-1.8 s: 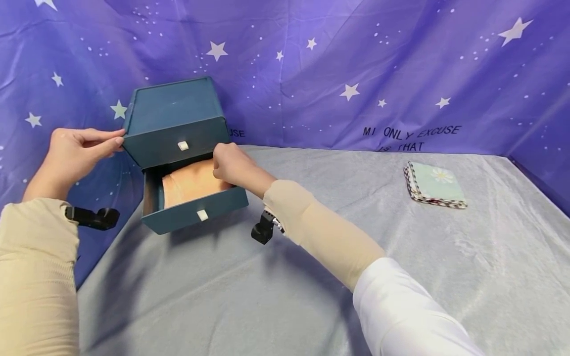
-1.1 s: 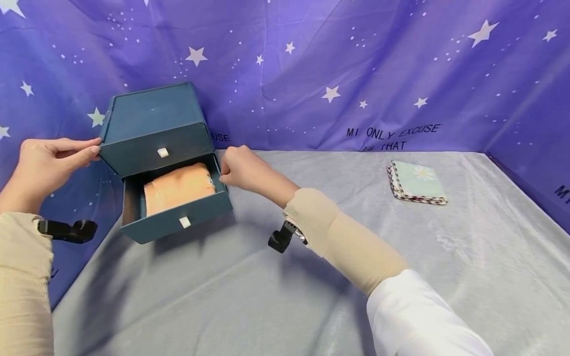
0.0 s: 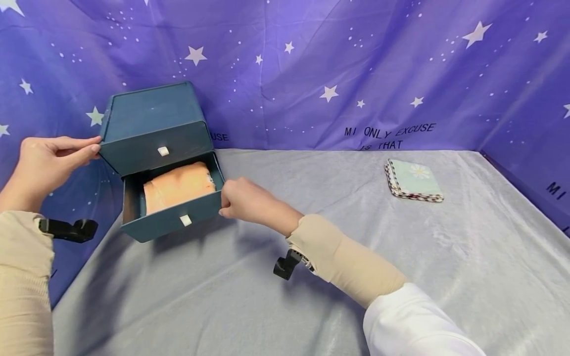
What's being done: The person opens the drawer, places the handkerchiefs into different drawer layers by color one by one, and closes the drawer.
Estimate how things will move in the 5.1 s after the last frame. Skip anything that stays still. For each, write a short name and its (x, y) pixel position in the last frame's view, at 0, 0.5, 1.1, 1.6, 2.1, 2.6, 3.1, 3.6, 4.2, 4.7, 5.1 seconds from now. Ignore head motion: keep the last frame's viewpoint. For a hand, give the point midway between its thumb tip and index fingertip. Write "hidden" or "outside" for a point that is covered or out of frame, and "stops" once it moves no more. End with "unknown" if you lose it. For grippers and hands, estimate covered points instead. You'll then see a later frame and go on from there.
teal drawer with white pull tab: (178, 211) (178, 211) (178, 211) (177, 211) (175, 209) (176, 204) (176, 202) (175, 199) (175, 196) (174, 194) (174, 190)
orange handkerchief: (179, 188) (179, 188) (179, 188) (179, 188) (178, 186) (178, 181) (176, 179) (177, 177) (175, 175) (175, 172) (174, 169)
right hand: (227, 218) (215, 225) (196, 227) (193, 227) (192, 221) (193, 215) (193, 212) (193, 210) (191, 207) (191, 204) (189, 199)

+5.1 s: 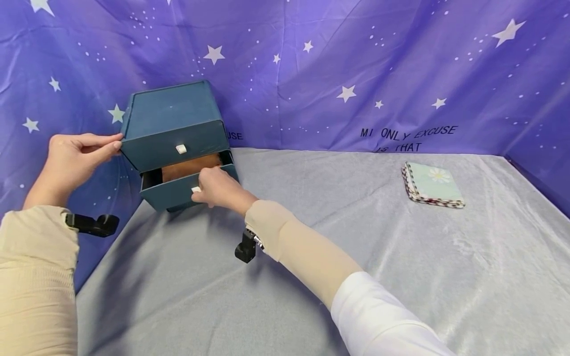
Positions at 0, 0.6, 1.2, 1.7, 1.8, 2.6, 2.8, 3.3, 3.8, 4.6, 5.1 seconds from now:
teal drawer with white pull tab: (191, 188) (189, 180) (188, 179) stops
teal drawer with white pull tab: (184, 209) (184, 209) (184, 209) (184, 209) (184, 209) (184, 209) (184, 209) (184, 209) (197, 190) (197, 193) (199, 198)
right hand: (205, 198) (203, 189) (204, 185) (204, 183) (204, 183) (204, 182) (202, 184) (215, 198) (212, 203) (209, 204) (209, 212)

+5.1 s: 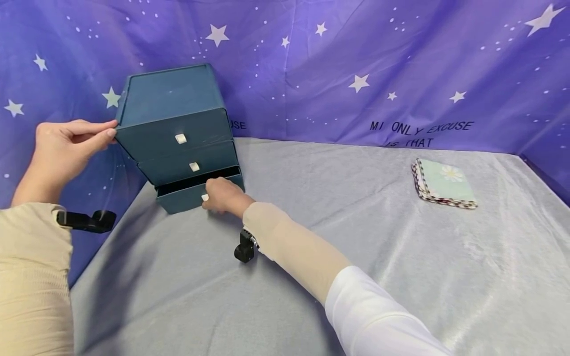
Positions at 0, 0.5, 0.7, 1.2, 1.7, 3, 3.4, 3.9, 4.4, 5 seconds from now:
teal drawer with white pull tab: (199, 195) (200, 199) (201, 202) (203, 208) (203, 215) stops
right hand: (209, 207) (210, 213) (211, 215) (212, 226) (214, 236) (255, 233) (281, 226) (314, 220) (344, 214) (377, 210)

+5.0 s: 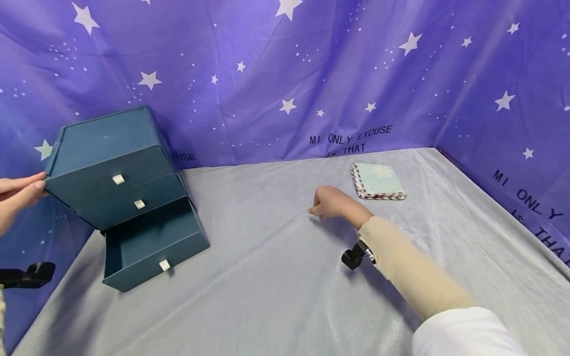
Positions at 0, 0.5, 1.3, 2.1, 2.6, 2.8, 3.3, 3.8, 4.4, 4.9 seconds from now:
mint green daisy handkerchief: (378, 181) (378, 181) (378, 181) (377, 181) (377, 181) (377, 180) (380, 181) (376, 178) (370, 171) (355, 168)
right hand: (317, 214) (339, 204) (386, 183) (402, 184) (400, 186) (401, 188) (402, 186) (396, 176) (386, 165) (371, 161)

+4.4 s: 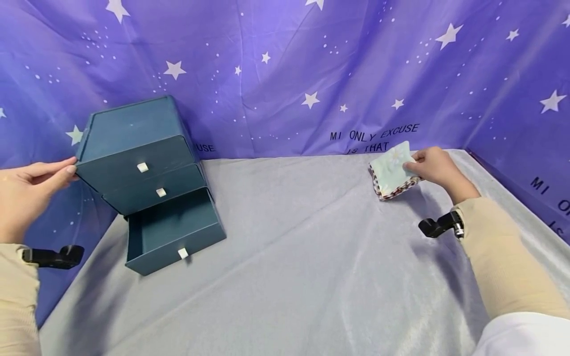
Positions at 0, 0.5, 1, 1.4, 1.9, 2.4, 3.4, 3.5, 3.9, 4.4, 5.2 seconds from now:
mint green daisy handkerchief: (394, 171) (378, 168) (361, 167) (342, 169) (315, 176) (289, 181) (231, 186) (225, 188) (205, 184) (173, 191) (150, 201)
right hand: (412, 166) (397, 161) (380, 161) (359, 161) (331, 169) (302, 171) (243, 180) (238, 180) (219, 177) (186, 182) (163, 193)

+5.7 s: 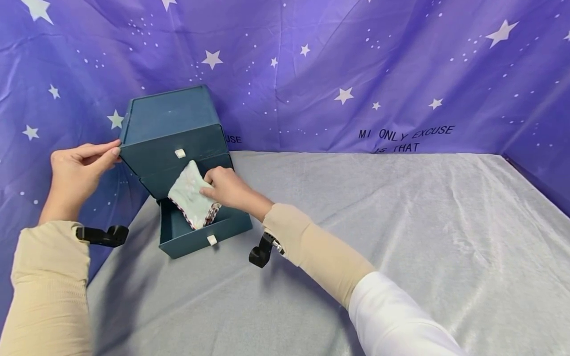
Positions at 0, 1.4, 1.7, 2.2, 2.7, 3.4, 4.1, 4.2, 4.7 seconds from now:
mint green daisy handkerchief: (194, 196) (202, 208) (204, 210) (206, 210) stops
right hand: (209, 190) (224, 208) (224, 211) (227, 211) (228, 213) (228, 210) (224, 229) (227, 233) (228, 245)

